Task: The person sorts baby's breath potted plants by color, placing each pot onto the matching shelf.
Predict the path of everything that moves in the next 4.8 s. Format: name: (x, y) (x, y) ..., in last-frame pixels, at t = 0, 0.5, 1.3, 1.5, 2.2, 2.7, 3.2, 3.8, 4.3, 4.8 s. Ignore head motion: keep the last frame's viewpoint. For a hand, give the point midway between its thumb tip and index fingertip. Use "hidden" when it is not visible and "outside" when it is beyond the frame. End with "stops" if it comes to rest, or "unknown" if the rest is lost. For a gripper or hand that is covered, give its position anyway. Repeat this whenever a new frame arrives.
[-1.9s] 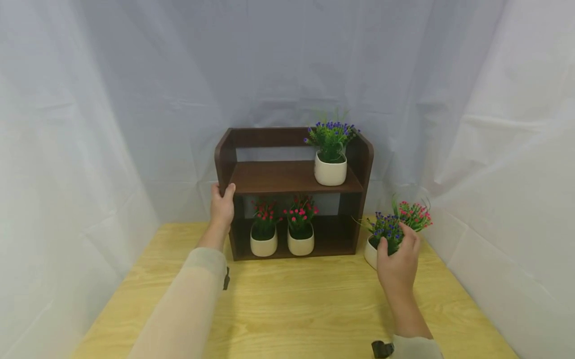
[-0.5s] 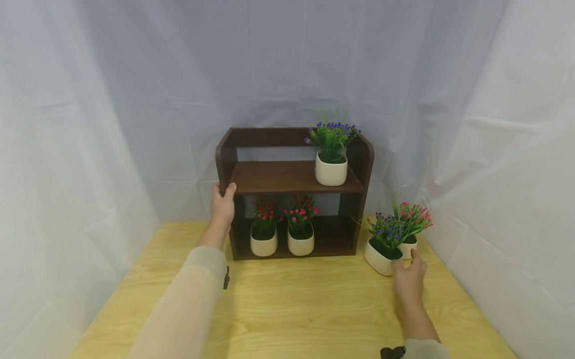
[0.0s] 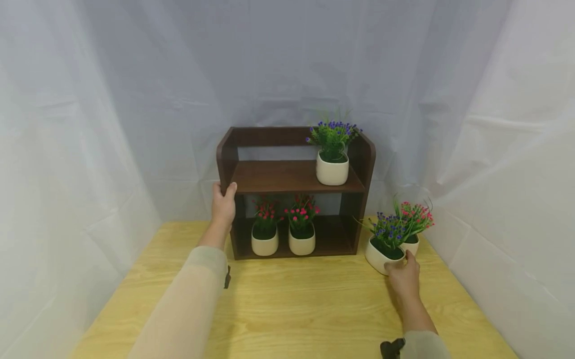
purple baby's breath in white pot: (386, 245) (386, 245) (385, 246) (384, 246) (386, 242) (391, 229) (387, 213) (368, 205) (352, 200) (326, 190)
right hand: (387, 254) (384, 251) (380, 253) (380, 251) (378, 248) (382, 236) (380, 223) (361, 214) (345, 208) (323, 199)

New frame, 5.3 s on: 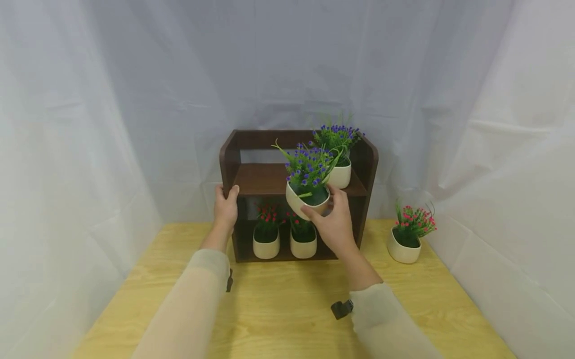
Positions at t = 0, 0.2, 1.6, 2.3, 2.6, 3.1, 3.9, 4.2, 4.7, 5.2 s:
purple baby's breath in white pot: (309, 184) (301, 182) (272, 166) (272, 162) stops
right hand: (306, 194) (299, 191) (269, 174) stops

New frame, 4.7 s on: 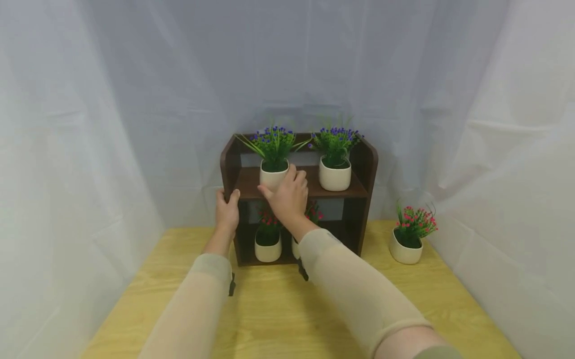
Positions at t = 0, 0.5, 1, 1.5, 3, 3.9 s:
right hand: (269, 175) (269, 176) (274, 188) (286, 205) (382, 223) (407, 245)

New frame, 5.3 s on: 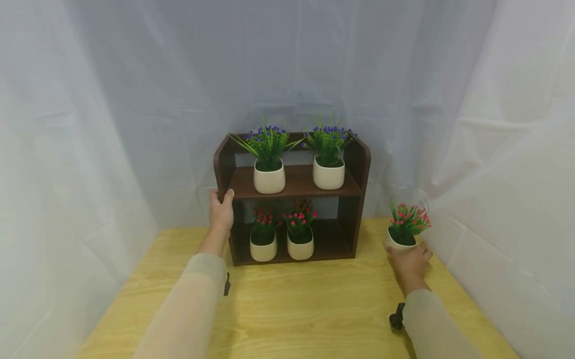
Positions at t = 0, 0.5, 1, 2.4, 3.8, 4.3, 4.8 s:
pink baby's breath in white pot: (403, 232) (403, 232) (403, 232) (405, 237) (388, 241) (377, 245) (360, 248)
right hand: (395, 243) (393, 239) (392, 239) (392, 244) (376, 247) (366, 252) (350, 254)

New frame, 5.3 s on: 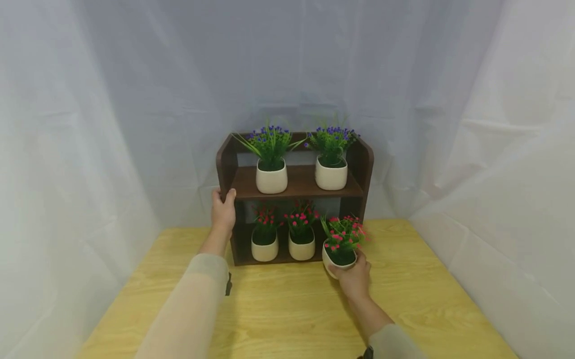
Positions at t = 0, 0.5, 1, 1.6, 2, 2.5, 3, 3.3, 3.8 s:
pink baby's breath in white pot: (341, 247) (339, 245) (336, 239) (333, 234) (332, 232) stops
right hand: (334, 254) (331, 249) (330, 244) (328, 239) (326, 237) (325, 236) (325, 237) (326, 236) (331, 234)

